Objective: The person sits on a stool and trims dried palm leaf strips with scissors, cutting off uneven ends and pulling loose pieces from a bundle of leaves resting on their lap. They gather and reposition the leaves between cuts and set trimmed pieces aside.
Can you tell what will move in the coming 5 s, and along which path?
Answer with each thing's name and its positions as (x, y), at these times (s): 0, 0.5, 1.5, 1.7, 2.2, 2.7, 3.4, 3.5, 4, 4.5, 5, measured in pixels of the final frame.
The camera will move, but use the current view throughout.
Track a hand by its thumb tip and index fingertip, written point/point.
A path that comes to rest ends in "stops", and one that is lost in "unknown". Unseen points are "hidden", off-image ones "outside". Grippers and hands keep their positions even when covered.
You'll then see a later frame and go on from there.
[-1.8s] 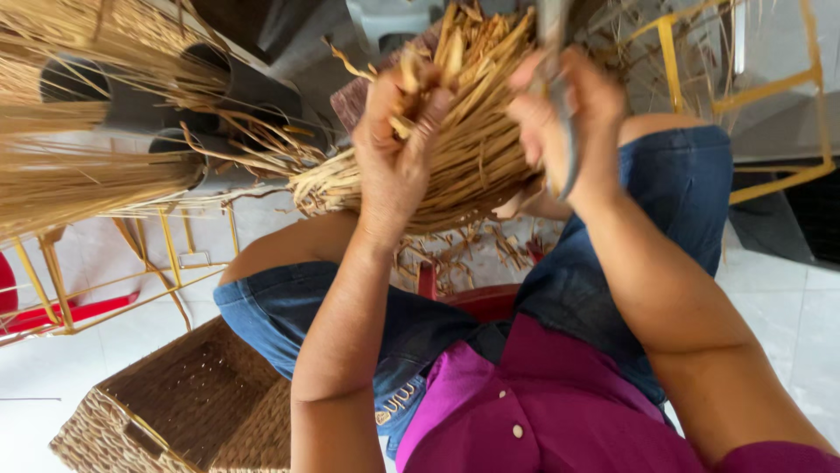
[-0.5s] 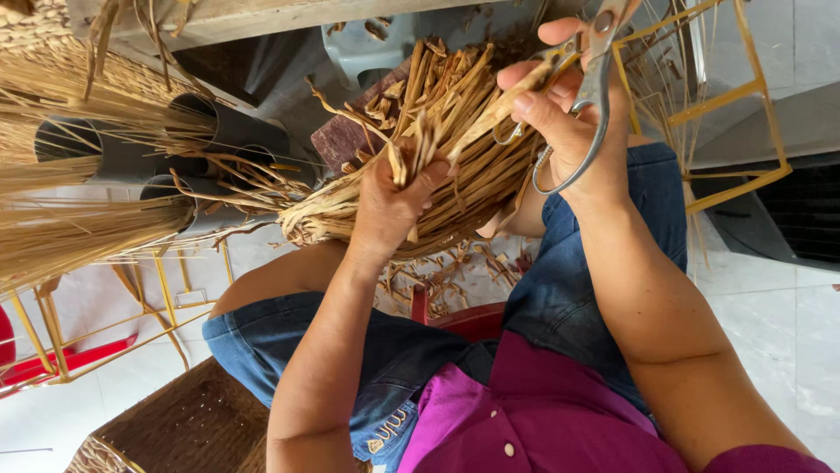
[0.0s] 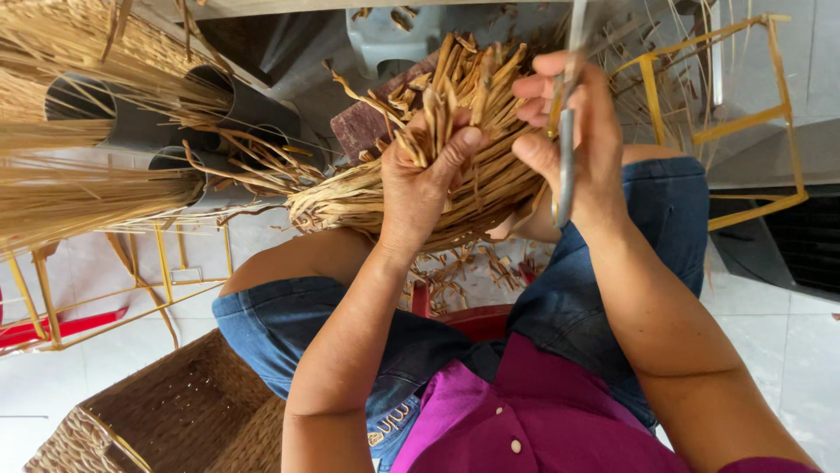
large metal scissors: (567, 105) (471, 133) (627, 100) (643, 97) (640, 87) (565, 105) (446, 152) (444, 151) (439, 157) (538, 126) (625, 138)
thick bunch of dried leaf strips: (430, 138) (401, 138) (445, 162) (450, 160) (424, 152) (435, 165) (373, 155) (372, 155) (371, 157) (368, 157) (459, 180)
left hand: (473, 134)/(469, 118) (437, 136)/(438, 120) (472, 142)/(468, 140) (477, 158)/(468, 145) (450, 158)/(438, 151) (469, 164)/(456, 151) (403, 148)/(398, 149) (403, 147)/(398, 149) (400, 149)/(394, 148) (399, 154)/(390, 130) (491, 174)/(481, 168)
right hand: (514, 145)/(547, 71) (443, 178)/(466, 116) (611, 70)/(604, 81) (627, 70)/(612, 69) (570, 109)/(611, 58) (498, 135)/(528, 90) (419, 196)/(430, 135) (417, 195)/(428, 135) (410, 198)/(425, 150) (522, 110)/(513, 111) (638, 92)/(613, 102)

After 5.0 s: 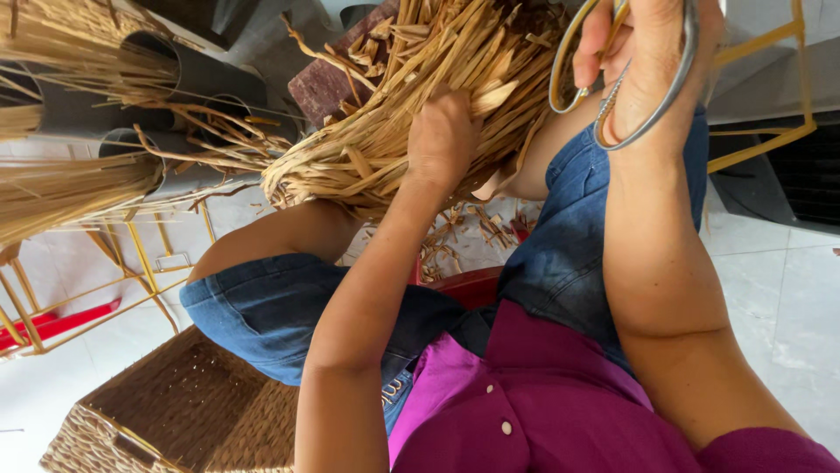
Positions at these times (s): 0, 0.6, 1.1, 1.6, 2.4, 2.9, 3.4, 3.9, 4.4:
large metal scissors: (633, 53) (651, 22) (563, 46) (434, 100) (434, 97) (639, 54) (683, 28) (579, 45) (453, 93)
thick bunch of dried leaf strips: (440, 125) (406, 94) (407, 124) (351, 105) (352, 110) (415, 106) (435, 99) (394, 135) (335, 114)
left hand: (476, 115)/(464, 109) (435, 91)/(436, 81) (453, 134)/(449, 122) (388, 98)/(398, 110) (388, 102)/(392, 90) (458, 86)/(439, 76) (480, 86)/(457, 73) (445, 148)/(429, 121) (379, 114)/(369, 100)
right hand: outside/(617, 5) outside (489, 91)/(514, 25) (401, 155)/(421, 74) (404, 134)/(420, 102) outside/(631, 4) outside (500, 90)/(529, 21) (407, 150)/(427, 68)

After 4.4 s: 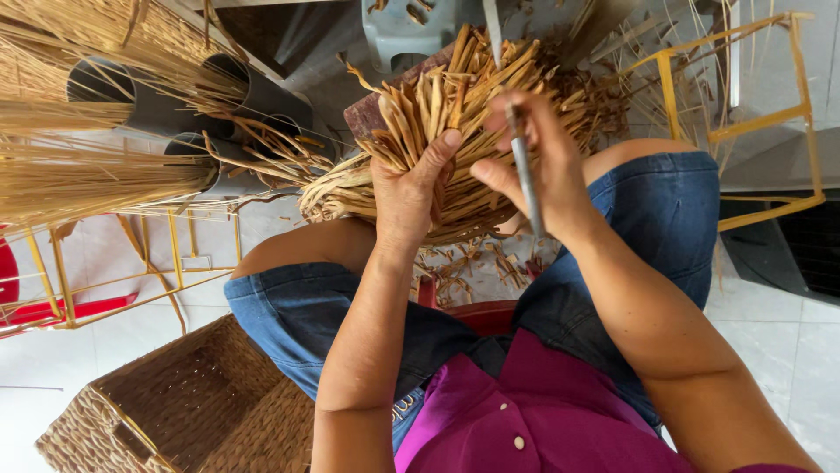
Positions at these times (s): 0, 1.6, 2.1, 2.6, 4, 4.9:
large metal scissors: (514, 125) (440, 191) (453, 196) (457, 302) (489, 268) (528, 269)
thick bunch of dried leaf strips: (413, 131) hidden hidden hidden (433, 254) (353, 295)
right hand: (469, 167)/(495, 104) (448, 207)/(436, 174) (459, 217)/(452, 179) (499, 310)/(422, 297) (485, 320)/(479, 261) (516, 315)/(517, 250)

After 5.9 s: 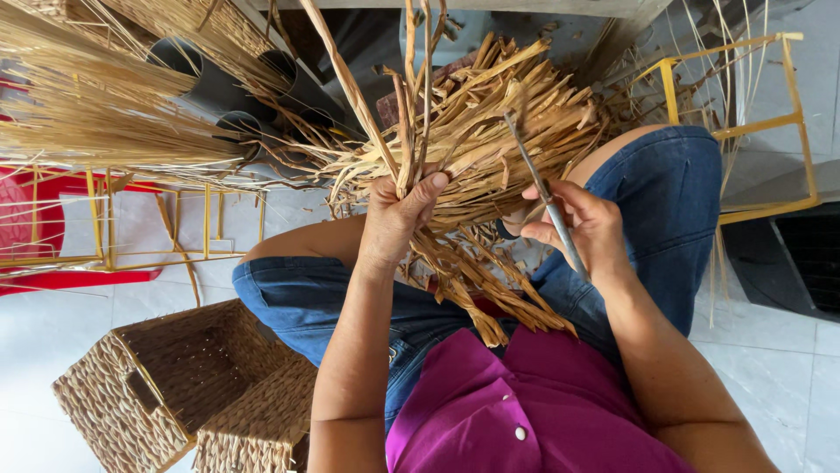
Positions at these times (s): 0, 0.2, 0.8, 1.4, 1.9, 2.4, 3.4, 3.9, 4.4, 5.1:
large metal scissors: (546, 194) (581, 185) (538, 237) (585, 191) (615, 170) (556, 220) (611, 188) (637, 124) (651, 110) (513, 235)
thick bunch of dried leaf strips: (413, 210) (402, 210) (426, 217) (442, 219) (451, 217) (455, 216) (463, 213) (474, 225) (452, 211) (474, 155)
left hand: (438, 180)/(440, 175) (418, 179)/(422, 174) (460, 208)/(461, 203) (452, 206)/(464, 229) (471, 206)/(472, 231) (487, 202)/(474, 210) (496, 211)/(489, 199) (503, 229)/(476, 227) (495, 209)/(483, 187) (504, 160)/(478, 100)
right hand: (523, 231)/(530, 190) (558, 217)/(554, 191) (516, 265)/(510, 215) (560, 227)/(555, 167) (584, 211)/(591, 172) (543, 261)/(554, 198) (581, 225)/(592, 182) (601, 175)/(643, 110) (603, 158)/(621, 111) (479, 246)/(477, 206)

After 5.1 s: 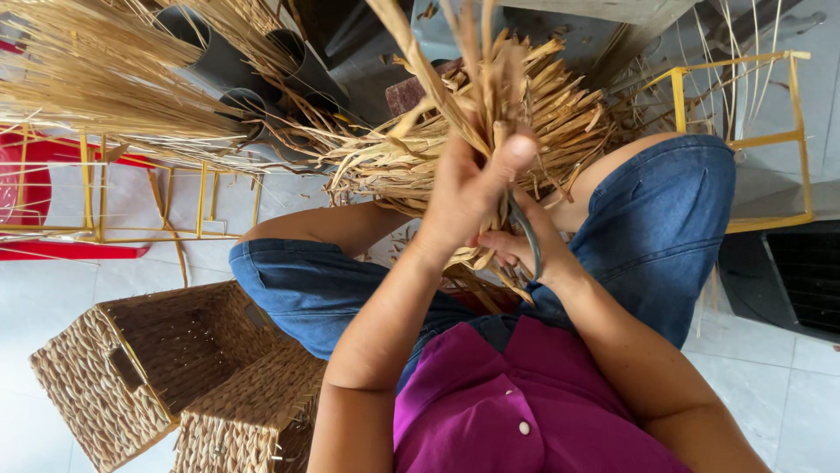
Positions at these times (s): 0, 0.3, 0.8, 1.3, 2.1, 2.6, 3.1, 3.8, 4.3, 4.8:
large metal scissors: (518, 230) (573, 209) (552, 172) (479, 188) (584, 114) (653, 65) (641, 57) (646, 52) (574, 63) (534, 90)
thick bunch of dried leaf strips: (488, 145) (555, 176) (518, 156) (366, 136) outside hidden hidden outside stops
small bunch of dried leaf strips: hidden hidden hidden hidden hidden hidden (468, 91) (541, 92) (510, 61) (504, 69)
left hand: (524, 147)/(500, 86) (352, 104)/(370, 76) (535, 220)/(527, 193) (435, 156)/(453, 165) outside (404, 88)/(404, 82) (465, 104)/(458, 96) (524, 118)/(523, 94) (506, 81)/(509, 58) (509, 75)/(508, 54)
right hand: (484, 239)/(484, 199) (534, 206)/(535, 170) (521, 187)/(529, 138) (455, 239)/(470, 181) unknown

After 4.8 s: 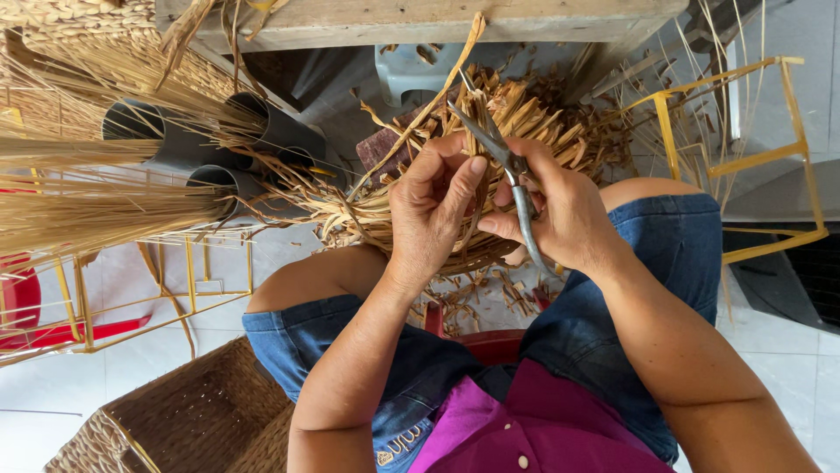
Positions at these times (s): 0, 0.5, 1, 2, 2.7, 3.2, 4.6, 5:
large metal scissors: (509, 168) (507, 168) (509, 169) (597, 134) (581, 108) (622, 104) (591, 144) (636, 126)
small bunch of dried leaf strips: (472, 158) (468, 157) (467, 156) (416, 116) (445, 63) (460, 107) (454, 137) (440, 124)
left hand: (479, 165)/(475, 140) (473, 160)/(471, 141) (472, 158)/(470, 142) (458, 114)/(447, 98) (467, 59)/(459, 62) (480, 98)/(467, 95) (470, 140)/(488, 145) (457, 120)/(447, 131)
right hand: (483, 228)/(503, 148) (477, 224)/(501, 130) (483, 222)/(508, 152) (559, 153)/(557, 131) (544, 139)/(561, 92) (599, 113)/(593, 89) (556, 162)/(559, 136) (622, 136)/(603, 125)

